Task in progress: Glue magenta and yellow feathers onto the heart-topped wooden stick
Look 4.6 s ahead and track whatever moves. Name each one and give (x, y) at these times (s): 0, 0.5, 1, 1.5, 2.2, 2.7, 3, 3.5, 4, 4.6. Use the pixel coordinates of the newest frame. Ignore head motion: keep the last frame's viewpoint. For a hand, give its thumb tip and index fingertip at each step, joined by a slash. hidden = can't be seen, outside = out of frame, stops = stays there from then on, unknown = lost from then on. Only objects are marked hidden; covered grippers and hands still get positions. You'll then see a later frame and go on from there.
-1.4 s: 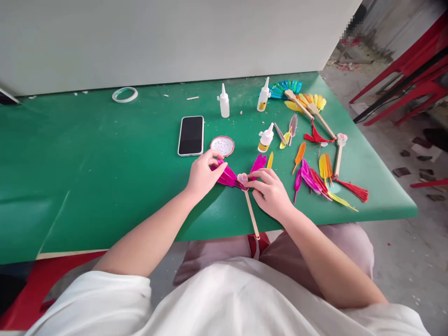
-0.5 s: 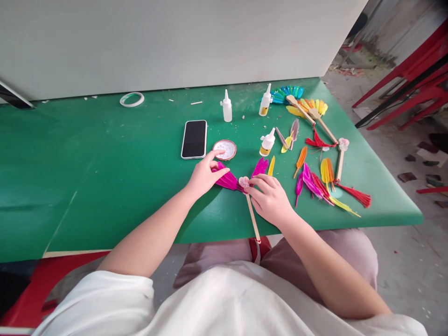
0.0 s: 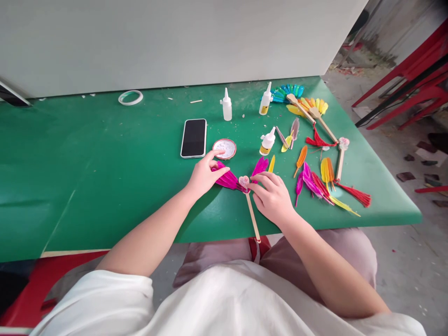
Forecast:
white glue bottle with yellow label: (267, 142) (267, 142) (267, 142) (267, 142) (267, 142) (267, 142) (267, 142) (267, 142) (266, 142) (269, 154)
left hand: (228, 169)/(226, 154) (228, 168)/(225, 154) (228, 170)/(226, 155) (223, 161)/(221, 151) (227, 169)/(225, 154) (227, 169)/(225, 153) (227, 168)/(224, 153) (237, 182)/(236, 180) (231, 170)/(238, 162) (229, 170)/(235, 167)
right hand: (255, 188)/(246, 185) (255, 189)/(245, 186) (251, 190)/(242, 188) (251, 190)/(242, 188) (255, 189)/(244, 185) (252, 190)/(243, 189) (251, 190)/(243, 188) (252, 189)/(242, 189) (260, 150)/(267, 145) (269, 146)/(268, 147)

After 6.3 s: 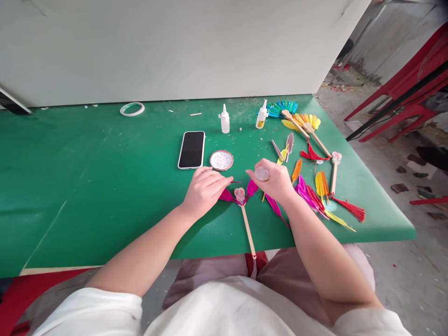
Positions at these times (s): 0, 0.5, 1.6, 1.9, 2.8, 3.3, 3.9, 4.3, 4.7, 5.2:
white glue bottle with yellow label: (261, 174) (260, 176) (269, 169) (265, 172) (263, 174) (264, 174) (266, 173) (263, 175) stops
magenta feather: (230, 182) (229, 182) (233, 194) stops
left hand: (228, 184)/(233, 181) (228, 184)/(233, 181) (234, 192)/(238, 191) (234, 194)/(241, 193) stops
right hand: (247, 172)/(257, 174) (247, 173)/(255, 175) (277, 148)/(261, 166) (271, 151)/(260, 170) (266, 154)/(260, 170) (267, 153)/(262, 170) (273, 151)/(263, 169) (265, 154)/(261, 171) stops

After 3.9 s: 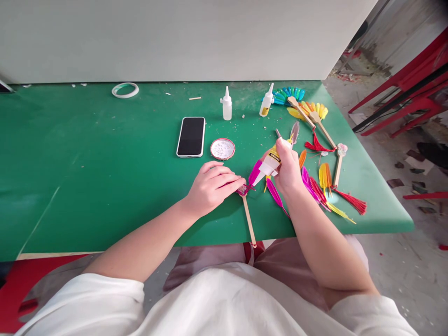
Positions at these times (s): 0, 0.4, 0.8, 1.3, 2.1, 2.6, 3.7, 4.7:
white glue bottle with yellow label: (270, 162) (268, 165) (269, 167) (268, 167) (269, 166) (272, 165) (271, 146) (263, 150)
magenta feather: (234, 187) (235, 187) (235, 187) (236, 187) (235, 187) (235, 186) (222, 173) (221, 176)
left hand: (236, 183)/(246, 183) (236, 183)/(246, 182) (235, 182)/(244, 183) (236, 183)/(245, 184) (236, 183)/(245, 184) (234, 182)/(244, 183) (228, 172)/(228, 170) (228, 178)/(228, 151)
right hand: (279, 139)/(267, 159) (271, 142)/(265, 160) (271, 143)/(268, 161) (270, 145)/(266, 164) (268, 147)/(265, 165) (269, 149)/(267, 165) (264, 155)/(270, 144) (283, 160)/(284, 146)

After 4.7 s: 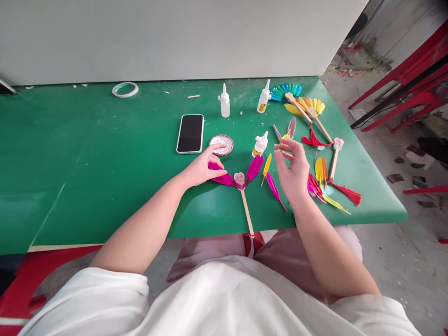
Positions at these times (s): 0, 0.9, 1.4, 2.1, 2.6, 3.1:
left hand: (227, 173)/(226, 147) (228, 170)/(228, 149) (222, 160)/(223, 146) (227, 166)/(225, 148) (218, 153)/(219, 147) (222, 161)/(221, 149)
right hand: (278, 153)/(280, 140) (248, 187)/(239, 187) (247, 186)/(238, 186) stops

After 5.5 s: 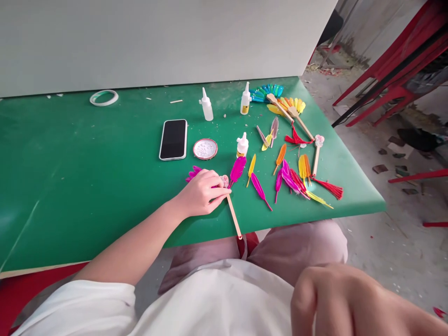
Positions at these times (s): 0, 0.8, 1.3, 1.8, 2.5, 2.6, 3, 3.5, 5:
magenta feather: (259, 189) (264, 194) (217, 167) (205, 173) stops
left hand: (226, 195)/(230, 194) (261, 186)/(257, 188) (214, 172)/(223, 171) (205, 173)/(211, 172) (202, 172)/(211, 171) (197, 167)/(208, 162) (207, 167)/(205, 147) (210, 168)/(208, 148) (206, 168)/(206, 152)

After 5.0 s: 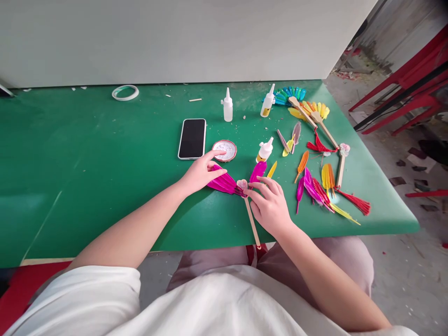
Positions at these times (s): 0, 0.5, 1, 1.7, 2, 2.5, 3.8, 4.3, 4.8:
magenta feather: (223, 175) (223, 172) (222, 168) (222, 176) (224, 178) (235, 174) (252, 191) (250, 193) (251, 187)
left hand: (227, 171)/(227, 154) (226, 169)/(226, 154) (224, 165)/(222, 149) (228, 173)/(228, 155) (229, 173)/(230, 155) (232, 188)/(233, 171) (232, 188)/(232, 179) (232, 189)/(232, 179) (230, 181)/(229, 169)
right hand: (253, 196)/(244, 191) (262, 192)/(250, 188) (267, 188)/(261, 181) (263, 194)/(260, 183) (240, 189)/(237, 188) (244, 185)/(243, 185) (259, 198)/(253, 199) (256, 200)/(251, 201) (259, 198)/(254, 198)

